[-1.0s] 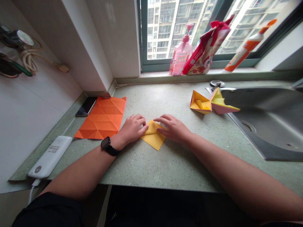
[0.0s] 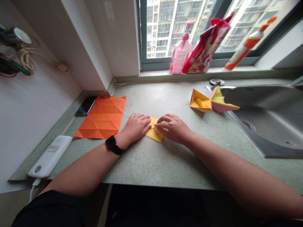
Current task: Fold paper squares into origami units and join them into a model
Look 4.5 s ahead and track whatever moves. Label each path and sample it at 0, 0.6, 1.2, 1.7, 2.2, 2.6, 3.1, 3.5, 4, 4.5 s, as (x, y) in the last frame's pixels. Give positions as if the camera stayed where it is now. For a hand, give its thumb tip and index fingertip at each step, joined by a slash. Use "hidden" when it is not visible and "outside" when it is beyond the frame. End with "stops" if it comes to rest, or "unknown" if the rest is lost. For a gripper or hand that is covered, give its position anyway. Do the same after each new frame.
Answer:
left hand: (151, 126)/(152, 123) (149, 127)/(152, 121) (151, 127)/(154, 123) (150, 131)/(153, 132) (143, 135)/(140, 138) (150, 127)/(154, 120) (150, 127)/(151, 116) stops
right hand: (157, 128)/(153, 129) (166, 126)/(167, 130) (156, 129)/(153, 130) (157, 130)/(153, 131) (158, 132)/(153, 130) (158, 133)/(153, 130) (151, 134)/(150, 123) (150, 135)/(149, 120) (162, 133)/(157, 126) (164, 123)/(162, 123)

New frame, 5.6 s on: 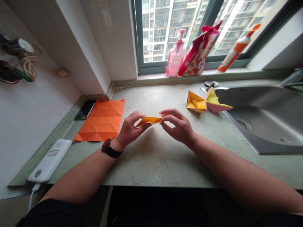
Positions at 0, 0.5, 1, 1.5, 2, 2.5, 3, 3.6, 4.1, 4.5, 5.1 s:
yellow folded origami paper: (151, 120) (155, 123) (153, 116) (155, 123) (152, 128) (153, 128) (152, 125) (152, 130) (152, 129) (153, 128) (155, 127)
left hand: (152, 124)/(148, 121) (150, 127)/(149, 127) (142, 118)/(138, 121) (149, 125)/(147, 121) (140, 127)/(143, 129) (145, 132)/(150, 128) (147, 131)/(149, 133) (149, 129)/(147, 133) (149, 126)/(146, 129) (150, 130)/(151, 129) (151, 130)/(155, 129)
right hand: (161, 122)/(160, 125) (160, 123)/(158, 122) (160, 120)/(168, 97) (160, 122)/(156, 122) (162, 127)/(154, 127) (160, 132)/(152, 128) (157, 131)/(154, 133) (157, 129)/(162, 135) (156, 126)/(159, 129) (156, 125)/(158, 127) (156, 124)/(156, 123)

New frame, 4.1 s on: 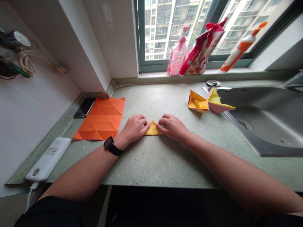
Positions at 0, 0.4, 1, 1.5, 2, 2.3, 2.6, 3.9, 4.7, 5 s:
left hand: (149, 126)/(146, 128) (151, 129)/(151, 129) (151, 129)/(155, 128) (152, 130)/(154, 129) (152, 129)/(153, 129) (151, 130)/(154, 129) (152, 129)/(154, 127) (141, 123)/(141, 114) (152, 134)/(155, 124) (152, 135)/(155, 129)
right hand: (157, 125)/(159, 129) (156, 124)/(159, 126) (156, 123)/(156, 123) (153, 130)/(154, 123) (160, 131)/(158, 117) (165, 131)/(160, 117) (162, 119)/(158, 120) (156, 131)/(152, 134) (157, 133)/(155, 134) (164, 135)/(165, 136)

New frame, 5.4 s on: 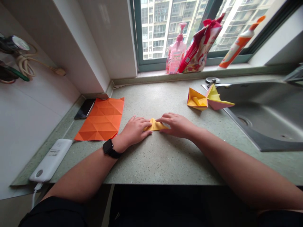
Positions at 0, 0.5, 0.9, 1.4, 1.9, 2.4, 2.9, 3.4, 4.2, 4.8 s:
yellow folded origami paper: (154, 125) (152, 122) (154, 121) (154, 120) (155, 120) (154, 119) (154, 120) (153, 126) stops
left hand: (151, 132)/(152, 127) (151, 127)/(150, 123) (154, 128)/(153, 116) (156, 130)/(155, 112) (155, 128)/(154, 112) (148, 120)/(149, 112) (144, 122)/(149, 117) (149, 124)/(150, 121) (152, 127)/(152, 120) (152, 132)/(154, 120)
right hand: (161, 130)/(156, 124) (156, 125)/(153, 120) (156, 124)/(152, 118) (154, 129)/(157, 107) (158, 125)/(154, 111) (160, 119)/(156, 112) (164, 120)/(155, 115) (156, 122)/(153, 119) (155, 125)/(152, 122) (154, 131)/(151, 121)

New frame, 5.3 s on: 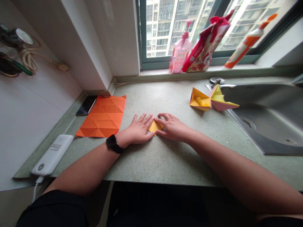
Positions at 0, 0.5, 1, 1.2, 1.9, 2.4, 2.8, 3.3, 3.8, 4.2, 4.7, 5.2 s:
yellow folded origami paper: (155, 127) (154, 126) (154, 126) (155, 126) (154, 124) (156, 125) (156, 127) (157, 122) (156, 122) (156, 125) (158, 120) (157, 108)
right hand: (156, 133)/(153, 120) (155, 134)/(153, 120) (156, 132)/(154, 120) (160, 126)/(158, 117) (159, 125)/(155, 119) (161, 123)/(158, 123) (159, 123)/(158, 125) (161, 122)/(159, 123) (158, 123)/(156, 124) (158, 124)/(153, 124) (166, 114)/(160, 115) (175, 103)/(172, 105)

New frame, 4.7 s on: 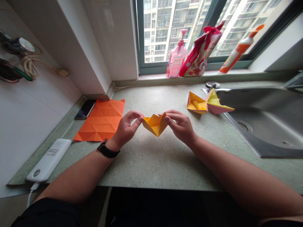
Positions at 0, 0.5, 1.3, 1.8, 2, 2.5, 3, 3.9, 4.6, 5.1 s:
yellow folded origami paper: (155, 124) (154, 112) (153, 114) (150, 118) (151, 120) (158, 122) (155, 127) (152, 133) stops
left hand: (144, 118)/(142, 120) (133, 111)/(133, 113) (150, 128)/(144, 115) (146, 125)/(148, 123) (146, 124)/(147, 123) (150, 126)/(149, 125) (152, 127)/(148, 133) (151, 130)/(154, 123) (153, 140)/(152, 118) (152, 141)/(152, 118)
right hand: (163, 118)/(158, 119) (172, 107)/(169, 109) (168, 110)/(166, 112) (164, 117)/(161, 117) (160, 120)/(159, 116) (155, 125)/(154, 126) (159, 120)/(156, 124) (152, 136)/(149, 126) (152, 139)/(150, 125) (149, 148)/(150, 124)

